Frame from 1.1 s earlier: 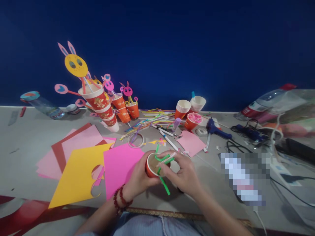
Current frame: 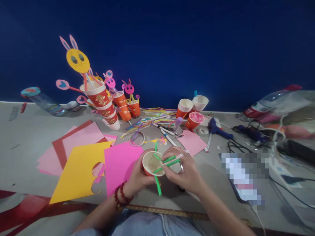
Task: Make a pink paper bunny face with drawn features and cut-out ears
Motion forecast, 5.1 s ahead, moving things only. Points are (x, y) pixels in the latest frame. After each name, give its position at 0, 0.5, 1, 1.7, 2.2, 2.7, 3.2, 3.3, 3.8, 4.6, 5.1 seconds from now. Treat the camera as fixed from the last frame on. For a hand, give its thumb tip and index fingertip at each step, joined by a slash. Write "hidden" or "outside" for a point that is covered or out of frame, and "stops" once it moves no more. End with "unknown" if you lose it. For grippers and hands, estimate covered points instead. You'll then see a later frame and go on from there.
right hand: (164, 163)/(163, 163) (161, 163)/(160, 159) (158, 167)/(159, 159) (157, 169)/(159, 172) (159, 166)/(160, 170) (163, 182)/(158, 175) (163, 179)/(160, 178) (163, 181)/(160, 183) (163, 179)/(162, 184) (163, 182)/(161, 179) (164, 183)/(162, 184)

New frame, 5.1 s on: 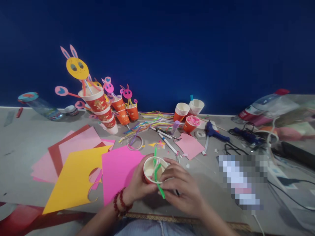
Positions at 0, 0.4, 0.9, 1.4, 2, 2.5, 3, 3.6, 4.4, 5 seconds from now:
blue hot glue gun with black cord: (213, 132) (213, 132) (214, 132) (215, 131) (239, 123) (228, 157) (212, 172) (193, 192) (193, 194) (194, 189)
left hand: (160, 185)/(153, 157) (158, 183)/(151, 158) (158, 179)/(150, 155) (158, 179)/(151, 156) (157, 177)/(151, 154) (160, 177)/(152, 152) stops
right hand: (161, 188)/(159, 189) (210, 141)/(208, 138) (215, 136)/(213, 131) (217, 136)/(216, 132) (234, 128)/(233, 124) (233, 167)/(213, 166) unknown

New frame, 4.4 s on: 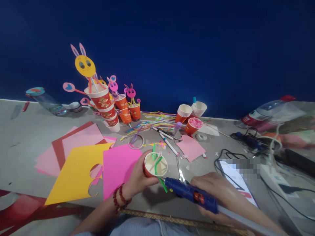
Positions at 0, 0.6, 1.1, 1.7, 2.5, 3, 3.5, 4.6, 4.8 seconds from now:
blue hot glue gun with black cord: (193, 194) (194, 189) (264, 130) (220, 135) stops
left hand: (162, 178)/(153, 152) (160, 178)/(152, 152) (156, 174)/(149, 152) (155, 173)/(148, 153) (160, 179)/(152, 154) (160, 183)/(152, 154) (160, 190)/(157, 159) (159, 190)/(154, 158) (159, 187)/(154, 157)
right hand: (194, 202)/(196, 198) (196, 198)/(200, 200) (240, 136)/(234, 139) (222, 140)/(224, 135) (162, 184)/(160, 178) (161, 186)/(159, 179) (157, 187)/(156, 177) stops

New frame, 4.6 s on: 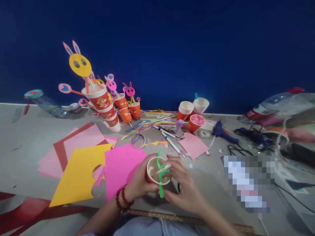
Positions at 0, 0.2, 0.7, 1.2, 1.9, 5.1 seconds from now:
red paper cup with green straws: (158, 171) (158, 170) (159, 171) (159, 172) (159, 173) (157, 190)
left hand: (162, 190)/(157, 157) (162, 187)/(156, 157) (162, 187)/(158, 158) (163, 190)/(159, 158) (163, 192)/(159, 159) (144, 186)/(166, 190)
right hand: (161, 187)/(159, 177) (161, 186)/(160, 176) (162, 186)/(161, 183) (164, 187)/(163, 186) (164, 187)/(163, 185) (159, 168)/(163, 172)

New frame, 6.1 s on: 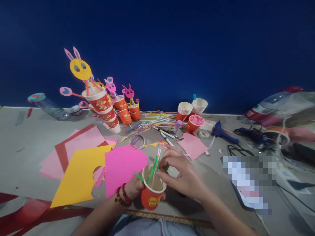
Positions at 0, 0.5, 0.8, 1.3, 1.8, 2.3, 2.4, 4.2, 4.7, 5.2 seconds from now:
left hand: (142, 181)/(164, 189) (141, 183)/(164, 185) (143, 181)/(165, 179) (143, 183)/(164, 179) (143, 183)/(162, 180) (144, 185)/(165, 188) (143, 184)/(164, 188) unknown
right hand: (157, 172)/(161, 173) (158, 170)/(163, 173) (160, 171)/(158, 165) (160, 169)/(161, 171) (162, 170)/(156, 161) (157, 168)/(161, 167) (158, 168)/(162, 168) (156, 180)/(158, 180) (156, 181)/(159, 178) (156, 176)/(156, 167)

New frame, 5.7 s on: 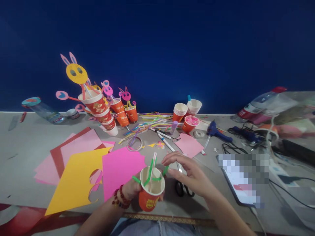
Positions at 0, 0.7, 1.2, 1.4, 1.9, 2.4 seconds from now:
left hand: (139, 188)/(161, 183) (137, 191)/(161, 179) (141, 189)/(162, 177) stops
right hand: (168, 169)/(165, 168) (252, 175)/(247, 172) (242, 154)/(242, 156) (230, 145)/(230, 147) (229, 149)/(226, 147) (238, 168)/(231, 161)

